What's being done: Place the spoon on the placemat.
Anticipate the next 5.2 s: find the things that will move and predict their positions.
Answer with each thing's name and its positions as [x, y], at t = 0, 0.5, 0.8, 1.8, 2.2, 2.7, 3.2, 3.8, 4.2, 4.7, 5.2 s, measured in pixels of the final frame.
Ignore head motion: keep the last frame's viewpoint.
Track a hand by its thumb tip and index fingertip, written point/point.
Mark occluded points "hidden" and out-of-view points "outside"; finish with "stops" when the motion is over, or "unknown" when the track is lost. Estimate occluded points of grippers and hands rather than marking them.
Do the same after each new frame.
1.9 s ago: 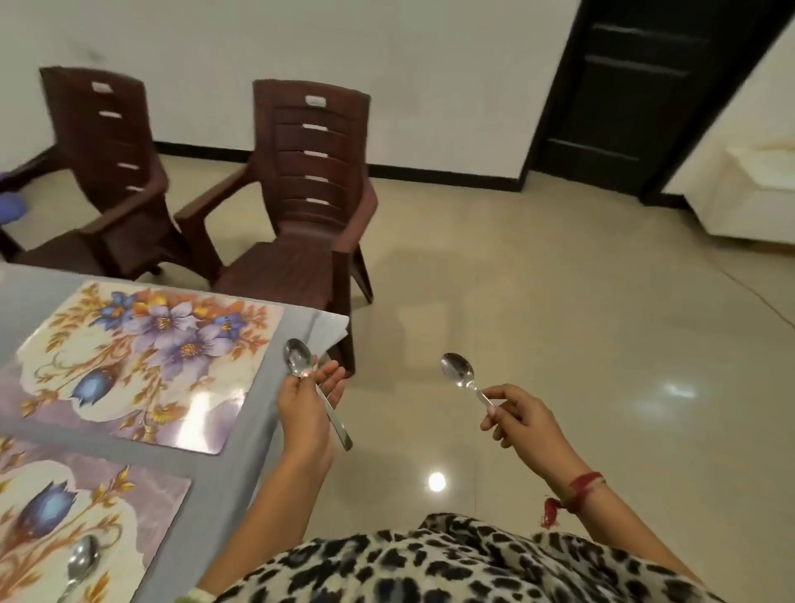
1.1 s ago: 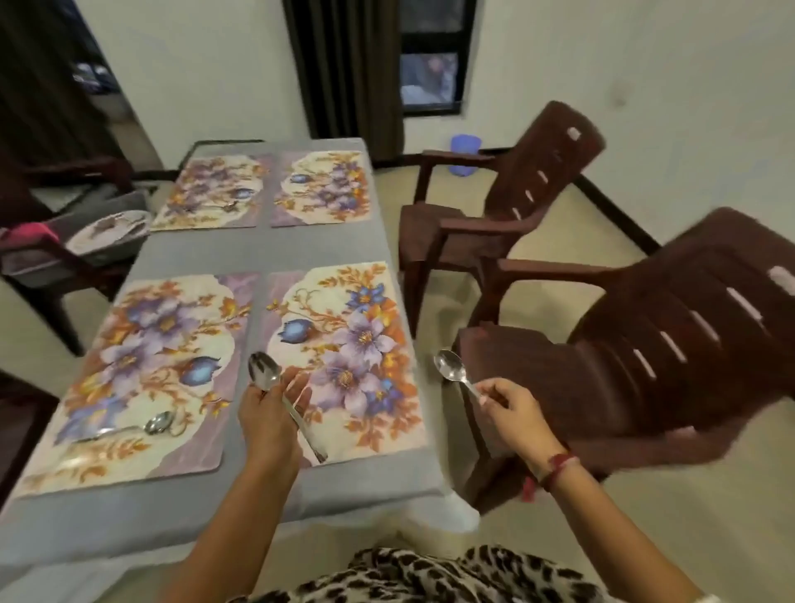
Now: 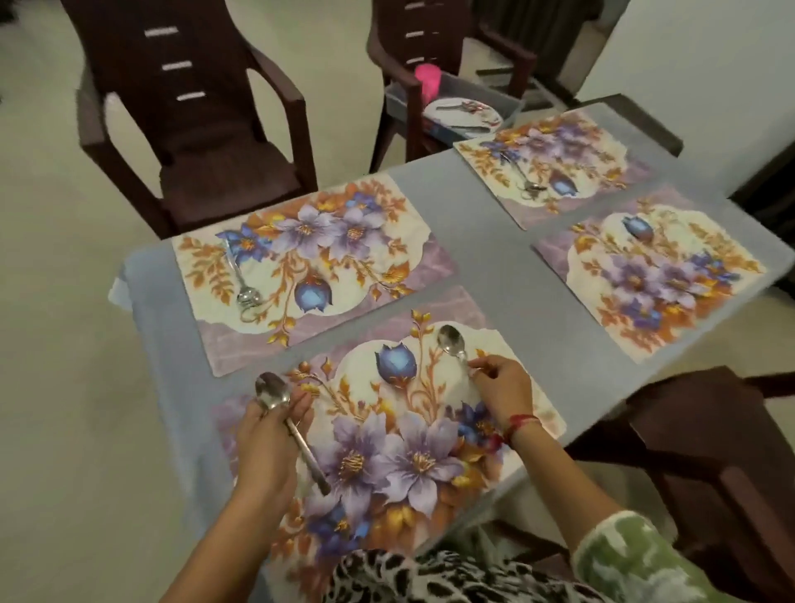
steel spoon: [293, 430] [365, 389] [410, 385] [704, 244] [694, 234] stops
left hand: [288, 396]/[292, 382] [359, 357]/[368, 346] [405, 355]/[403, 344] [631, 245]/[626, 237] [613, 244]/[607, 240] [597, 243]/[592, 236] [528, 273]/[523, 266] [524, 259]/[529, 250] [619, 212]/[625, 205] [671, 194]/[682, 186] [747, 170]/[752, 165]
right hand: [472, 372]/[466, 367] [483, 371]/[473, 368] [460, 375]/[461, 369] [719, 247]/[719, 247] [714, 231]/[708, 235] [716, 226]/[718, 230] [616, 256]/[599, 259] [646, 229]/[634, 228] [747, 167]/[736, 159] outside outside

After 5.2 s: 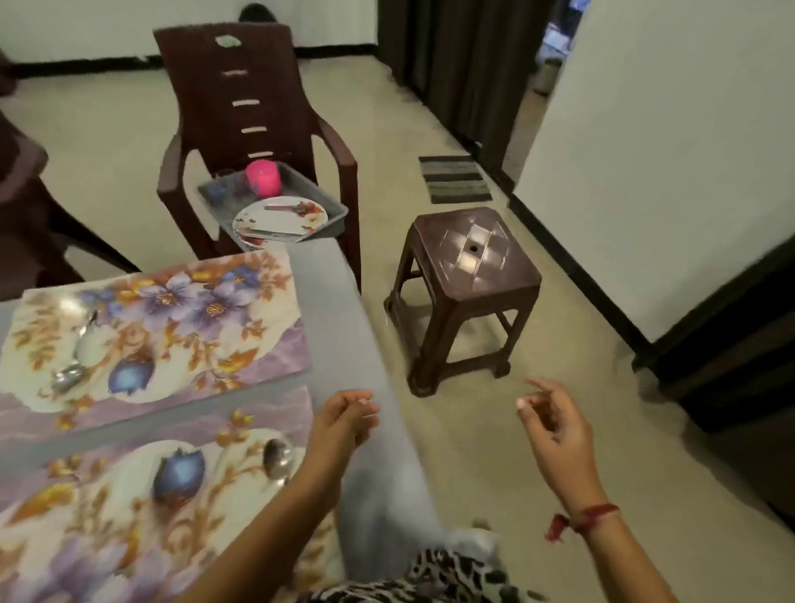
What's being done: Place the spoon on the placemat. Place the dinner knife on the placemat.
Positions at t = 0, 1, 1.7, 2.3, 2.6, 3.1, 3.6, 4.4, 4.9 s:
steel dinner knife: hidden hidden hidden hidden hidden hidden hidden [204, 162] [155, 197]
steel dinner knife: hidden hidden hidden hidden hidden hidden hidden [202, 160] [174, 218]
steel dinner knife: hidden hidden hidden hidden hidden hidden hidden [208, 162] [194, 215]
steel dinner knife: hidden hidden hidden hidden hidden hidden hidden [212, 164] [210, 212]
left hand: [368, 405]/[375, 398] [377, 291]/[386, 283] [263, 233]/[266, 221] [244, 204]/[244, 199] [255, 226]/[255, 223] [251, 228]/[250, 225] [255, 212]/[256, 211] [189, 159]/[192, 158] [161, 225]/[156, 207]
right hand: [518, 403]/[521, 376] [464, 250]/[459, 249] [312, 178]/[308, 182] [284, 209]/[261, 220] [279, 225]/[270, 234] [268, 223]/[262, 227] [269, 219]/[272, 222] [212, 155]/[216, 156] [167, 190]/[172, 194]

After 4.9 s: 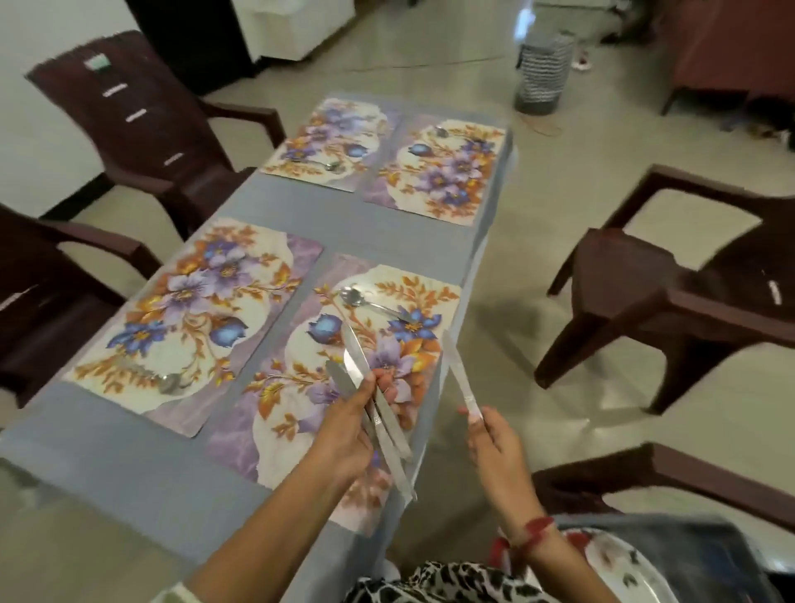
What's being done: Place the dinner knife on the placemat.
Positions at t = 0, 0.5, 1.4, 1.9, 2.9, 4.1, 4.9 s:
steel dinner knife: [468, 395] [393, 298] hidden hidden [371, 280] stops
steel dinner knife: [375, 392] [327, 397] [356, 287] [459, 166] [460, 128] [454, 121] [454, 121]
steel dinner knife: [376, 416] [315, 402] [361, 282] [395, 226] [443, 141] [494, 39] [410, 26]
steel dinner knife: [375, 438] [316, 418] [360, 289] [394, 233] [441, 146] [483, 71] [407, 60]
left hand: [376, 376]/[390, 377] [304, 374]/[317, 367] [345, 257]/[348, 251] [376, 209]/[383, 202] [426, 129]/[427, 128] [469, 61]/[471, 59] [391, 55]/[389, 49]
right hand: [469, 411]/[454, 414] [401, 301]/[399, 307] [367, 275]/[371, 267] [468, 161]/[463, 160] [465, 102]/[468, 104] [499, 40]/[500, 44] [417, 26]/[413, 27]

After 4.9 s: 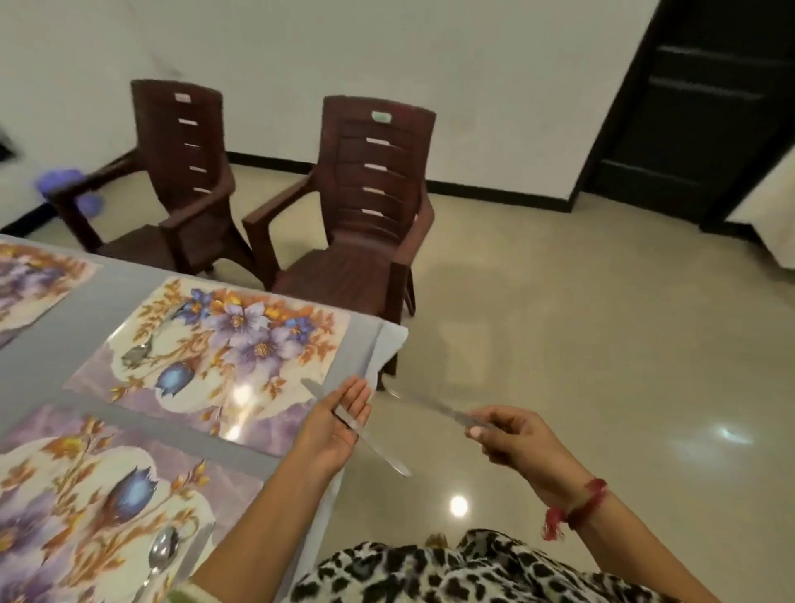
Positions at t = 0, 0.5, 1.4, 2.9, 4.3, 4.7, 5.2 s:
steel dinner knife: [455, 414] [362, 278] [169, 284] hidden hidden hidden hidden
steel dinner knife: [356, 428] [302, 338] [241, 319] [59, 239] outside outside outside
left hand: [349, 388]/[363, 380] [276, 325]/[282, 311] [204, 348]/[197, 335] [54, 271]/[44, 264] outside outside outside
right hand: [468, 435]/[460, 424] [378, 266]/[372, 272] [187, 270]/[185, 270] [79, 245]/[79, 249] outside outside outside

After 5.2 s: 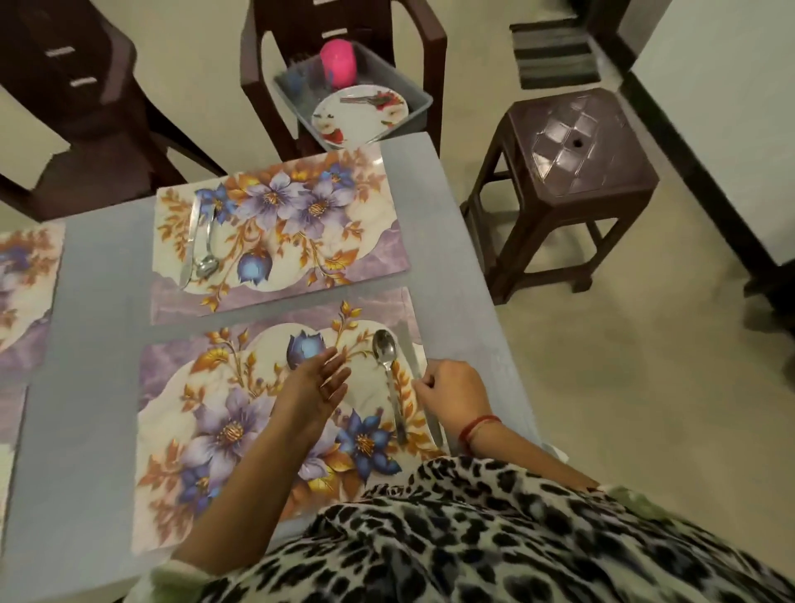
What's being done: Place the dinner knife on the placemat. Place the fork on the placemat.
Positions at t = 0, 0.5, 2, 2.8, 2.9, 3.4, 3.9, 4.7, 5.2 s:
steel fork: hidden hidden [365, 99] [365, 99] [365, 99] [357, 101] [336, 69] outside [259, 65]
steel fork: hidden hidden hidden hidden hidden hidden hidden outside [286, 87]
steel fork: hidden hidden hidden hidden hidden hidden hidden outside [287, 88]
steel fork: hidden hidden hidden hidden hidden hidden hidden outside [287, 89]
left hand: [328, 352]/[338, 347] [377, 303]/[392, 304] [413, 112]/[409, 105] [344, 75]/[327, 70] [341, 91]/[329, 83] [355, 118]/[345, 119] [352, 77]/[340, 61] outside [271, 75]/[270, 76]
right hand: [416, 377]/[427, 392] [528, 303]/[526, 296] [485, 67]/[474, 55] [374, 61]/[374, 68] [375, 78]/[375, 82] [364, 99]/[365, 100] [351, 67]/[351, 76] outside [231, 61]/[238, 60]

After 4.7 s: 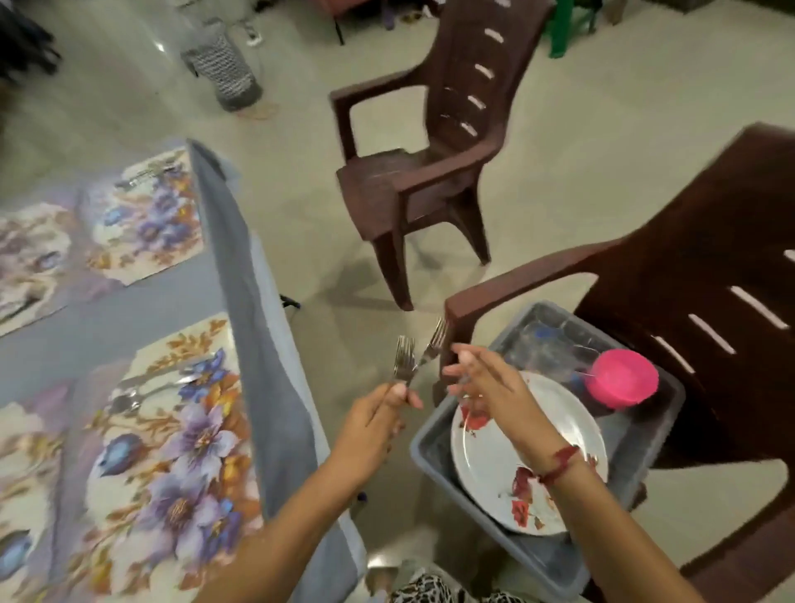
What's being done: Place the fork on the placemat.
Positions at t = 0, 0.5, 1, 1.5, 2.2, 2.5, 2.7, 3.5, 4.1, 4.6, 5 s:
steel fork: [419, 367] [185, 445] [102, 529] [149, 594] [168, 580] hidden hidden hidden [105, 551] [105, 551] hidden
steel fork: [402, 383] [144, 499] outside outside outside outside [43, 559] [86, 217] [126, 260] [131, 257] [122, 230]
steel fork: [400, 383] [155, 496] outside outside outside outside [45, 570] [79, 253] [105, 297] [116, 306] [101, 229]
steel fork: [397, 383] [153, 498] outside outside outside outside [46, 581] [78, 262] [106, 303] [115, 315] [101, 236]
left hand: [402, 382]/[421, 409] [157, 473]/[190, 455] outside outside outside outside [20, 567]/outside [60, 253]/[51, 247] [89, 298]/[82, 296] [98, 308]/[91, 304] [84, 231]/[77, 222]
right hand: [462, 358]/[448, 351] [167, 411]/[166, 421] [106, 517]/[117, 537] outside/[137, 602] [150, 598]/[147, 591] outside [69, 556]/[55, 549] [90, 232]/[88, 233] [134, 255]/[129, 260] [135, 255]/[139, 258] [109, 232]/[101, 223]

